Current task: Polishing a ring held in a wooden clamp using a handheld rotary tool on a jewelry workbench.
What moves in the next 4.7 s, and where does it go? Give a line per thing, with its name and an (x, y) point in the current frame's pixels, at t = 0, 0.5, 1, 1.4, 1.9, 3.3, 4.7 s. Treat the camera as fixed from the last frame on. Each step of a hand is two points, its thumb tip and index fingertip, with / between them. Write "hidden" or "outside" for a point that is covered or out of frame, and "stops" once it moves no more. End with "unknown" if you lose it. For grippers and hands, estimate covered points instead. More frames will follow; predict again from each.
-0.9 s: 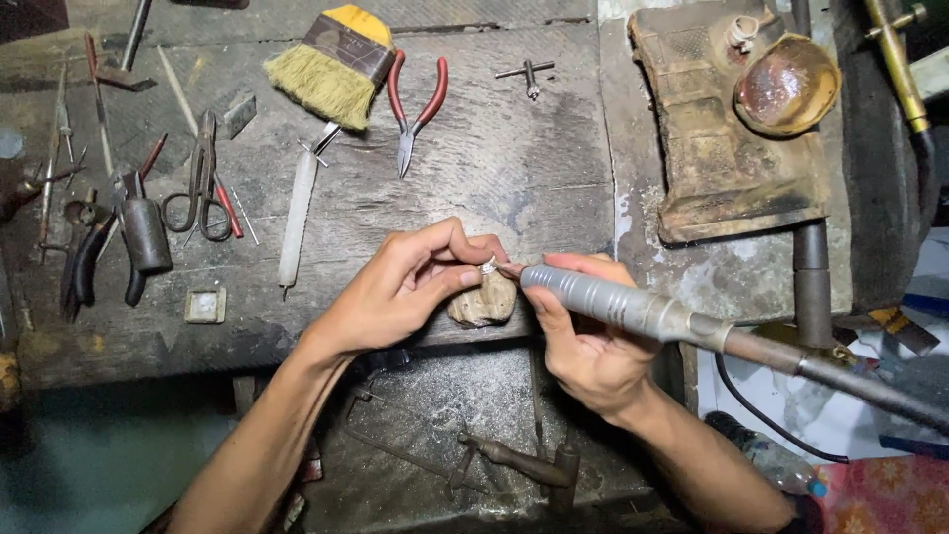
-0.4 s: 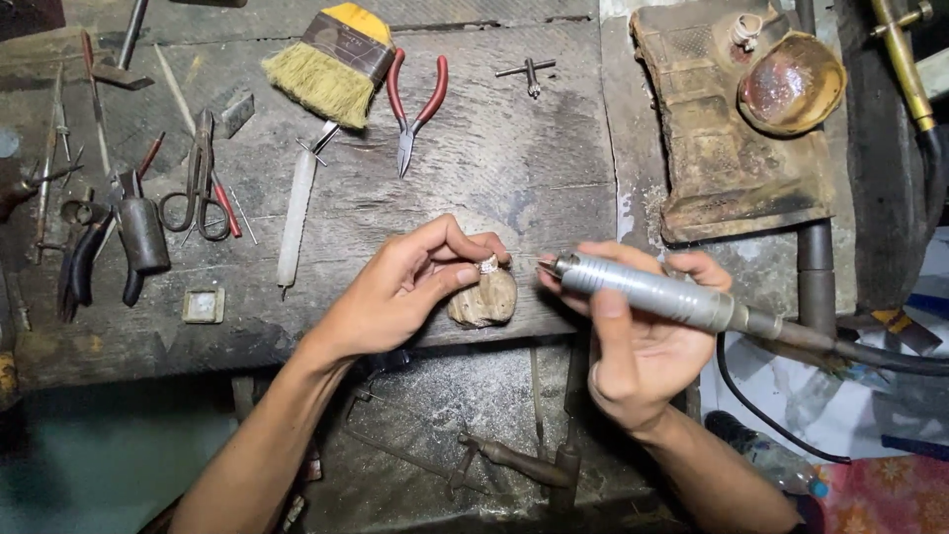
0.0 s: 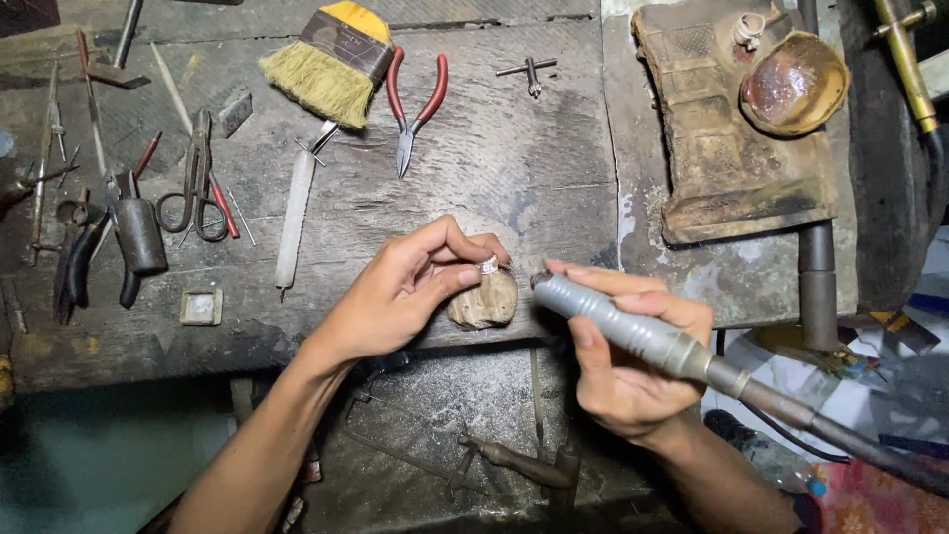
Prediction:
grey rotary tool handpiece: (635, 332) (622, 328) (617, 326) (614, 320) (615, 311) (628, 317) (611, 310)
right hand: (580, 316)/(630, 305) (566, 314)/(621, 307) (539, 309)/(578, 289) (533, 304)/(573, 280) (533, 297)/(571, 273) (579, 309)/(640, 303) (531, 298)/(556, 268)

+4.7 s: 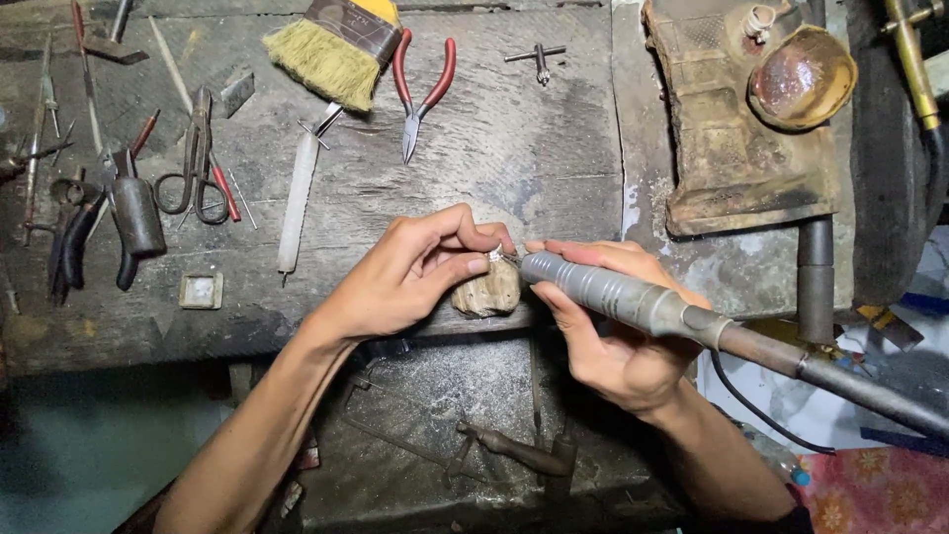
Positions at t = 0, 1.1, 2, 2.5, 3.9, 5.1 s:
grey rotary tool handpiece: (620, 298) (630, 295) (629, 293) (622, 303) (665, 307) (660, 307)
small silver ring: (495, 254) (499, 254) (496, 256) (497, 253) (468, 225) (479, 240)
left hand: (485, 263)/(480, 264) (486, 262)/(483, 262) (484, 261)/(487, 258) (486, 264)/(484, 260) (449, 220)/(464, 212) (478, 263)/(482, 206)
right hand: (540, 286)/(566, 256) (556, 284)/(586, 255) (558, 280)/(593, 257) (536, 287)/(574, 260) (602, 286)/(632, 265) (603, 289)/(636, 269)

